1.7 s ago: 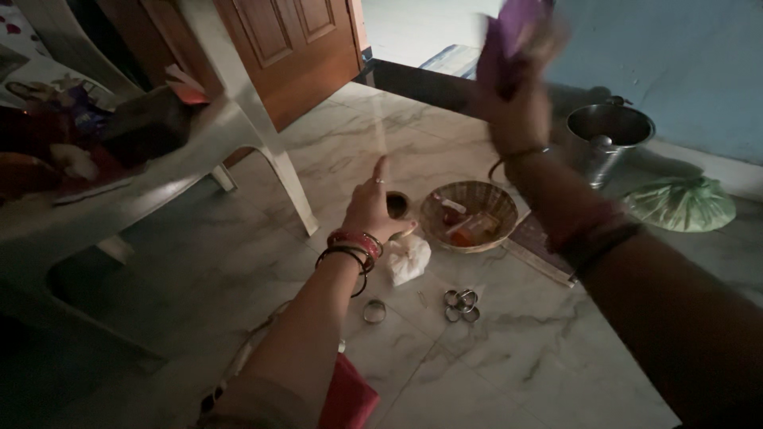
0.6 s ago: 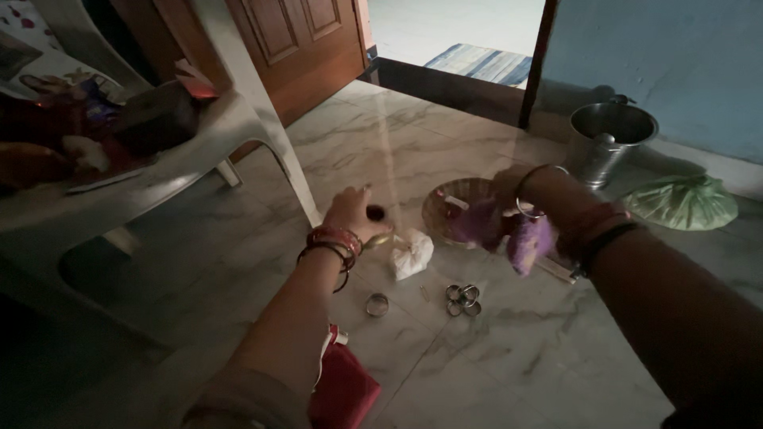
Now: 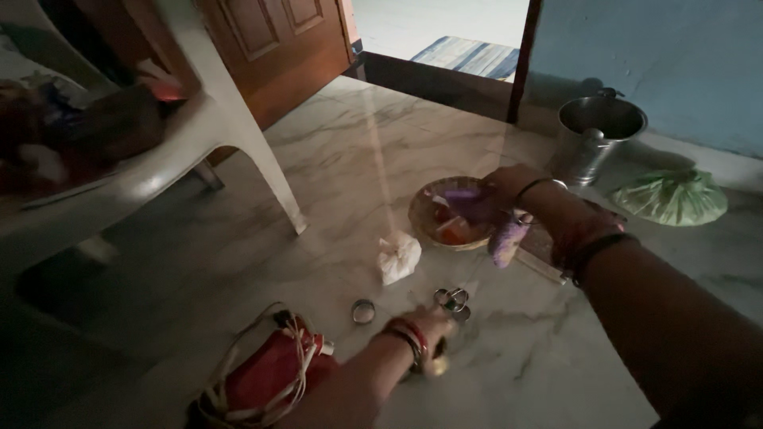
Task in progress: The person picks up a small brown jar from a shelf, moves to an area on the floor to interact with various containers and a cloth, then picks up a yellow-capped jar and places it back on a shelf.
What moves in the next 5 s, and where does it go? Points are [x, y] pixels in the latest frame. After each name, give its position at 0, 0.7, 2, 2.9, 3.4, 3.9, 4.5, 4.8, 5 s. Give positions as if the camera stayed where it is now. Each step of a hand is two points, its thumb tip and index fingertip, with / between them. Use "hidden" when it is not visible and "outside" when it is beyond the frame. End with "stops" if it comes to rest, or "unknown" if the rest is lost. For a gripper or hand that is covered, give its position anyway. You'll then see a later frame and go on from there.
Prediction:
purple cloth: [491, 217] [479, 233] [429, 79] [469, 287] [450, 280] [433, 228] [445, 229] stops
small steel cup: [362, 312] hidden [366, 213] [373, 211] [382, 215] [366, 282] [367, 310] [368, 323] [368, 333]
left hand: [430, 368]/[443, 328] [409, 290]/[403, 283] [361, 189]/[365, 189] [384, 220]/[347, 150] [388, 229]/[366, 166] [367, 295]/[364, 274] [389, 323]/[385, 311] [439, 313]/[442, 286] [451, 307]/[448, 299]
right hand: [494, 211]/[484, 195] [466, 219]/[468, 205] [451, 127]/[457, 104] [442, 179]/[432, 163] [431, 208]/[430, 197] [434, 221]/[421, 198] [432, 216]/[425, 195] [429, 222]/[425, 193] [437, 222]/[436, 205]

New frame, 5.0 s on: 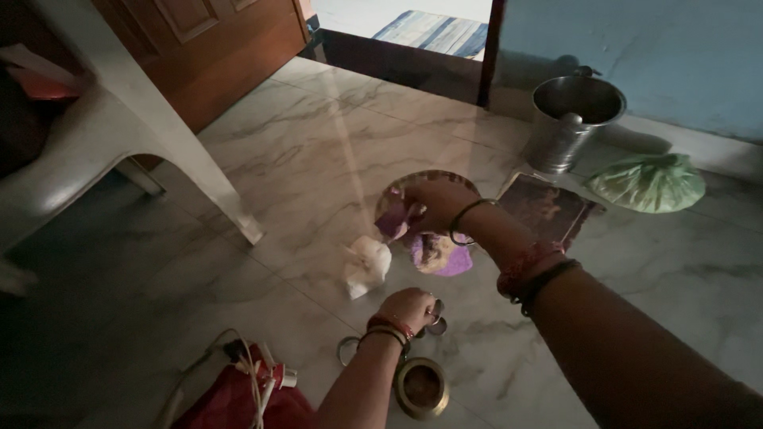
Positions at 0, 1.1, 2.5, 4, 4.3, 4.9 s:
purple cloth: [424, 241] [361, 194] outside [363, 96] [419, 248] [423, 267]
steel holder with four joined cups: [434, 318] hidden [353, 221] [330, 194] [345, 238] [332, 351]
left hand: [432, 316]/[429, 306] [341, 204]/[335, 216] [331, 207]/[322, 207] [317, 187]/[321, 184] [322, 213]/[331, 213] [330, 333]/[339, 319]
right hand: [413, 232]/[410, 213] [378, 159]/[388, 124] outside [409, 155]/[412, 156] [399, 242]/[410, 236] [398, 246]/[389, 232]

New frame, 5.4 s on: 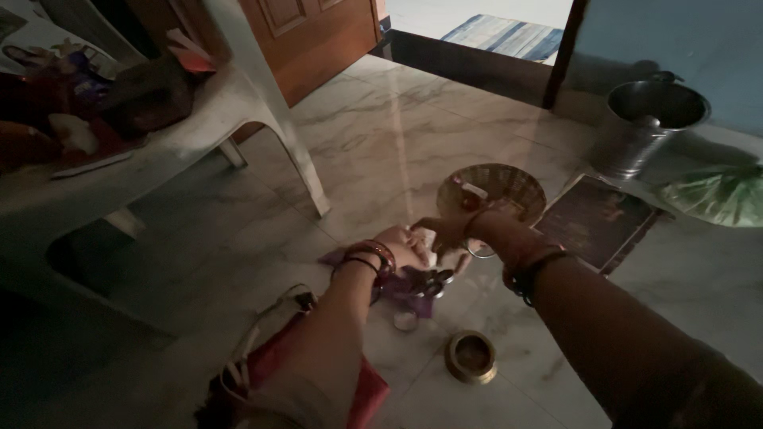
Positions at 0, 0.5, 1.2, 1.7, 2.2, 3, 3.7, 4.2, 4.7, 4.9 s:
small steel cup: [405, 319] [405, 319] [405, 319] [405, 319] [412, 278] [424, 208] [390, 221] [376, 216] [373, 219] [379, 208]
steel holder with four joined cups: [429, 281] [449, 280] [414, 244] [361, 259] [382, 264] [390, 249] [397, 246] [388, 243] [387, 246] [399, 230]
left hand: [426, 267]/[423, 260] [447, 257]/[446, 247] [407, 226]/[408, 234] [349, 245]/[349, 245] [369, 250]/[369, 247] [383, 224]/[389, 228] [383, 193]/[391, 207] [381, 215]/[378, 221] [375, 218]/[369, 220] [379, 209]/[378, 210]
right hand: [448, 255]/[421, 237] [465, 277]/[447, 256] [423, 252]/[413, 214] [429, 316]/[406, 307] [404, 320]/[388, 314] [423, 219]/[429, 208] [401, 224]/[396, 226] [423, 213]/[396, 211] [426, 249]/[408, 205] [411, 254]/[401, 186]

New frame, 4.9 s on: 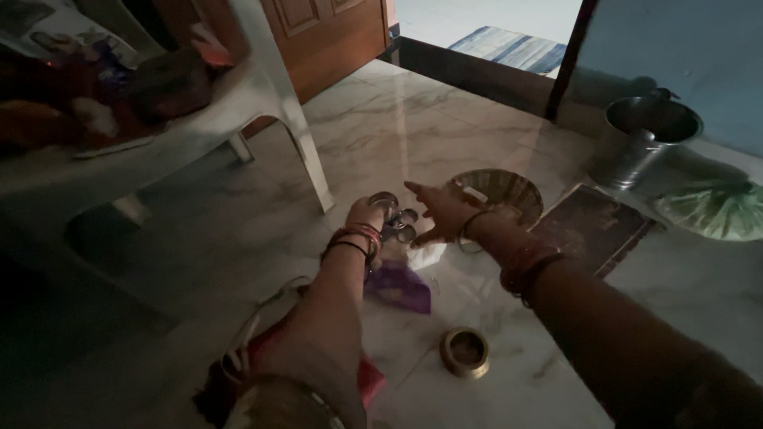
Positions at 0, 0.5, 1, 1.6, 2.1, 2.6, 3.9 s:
small steel cup: [384, 203] [400, 176] [407, 158] [437, 127] outside outside hidden
steel holder with four joined cups: [402, 225] [423, 192] [434, 174] [467, 119] outside outside hidden
left hand: [384, 204]/[382, 206] [392, 176]/[404, 180] [404, 150]/[427, 153] [427, 111]/[448, 109] outside outside unknown
right hand: [414, 246]/[406, 181] [428, 212]/[434, 167] [434, 190]/[444, 157] [449, 124]/[473, 105] outside outside unknown

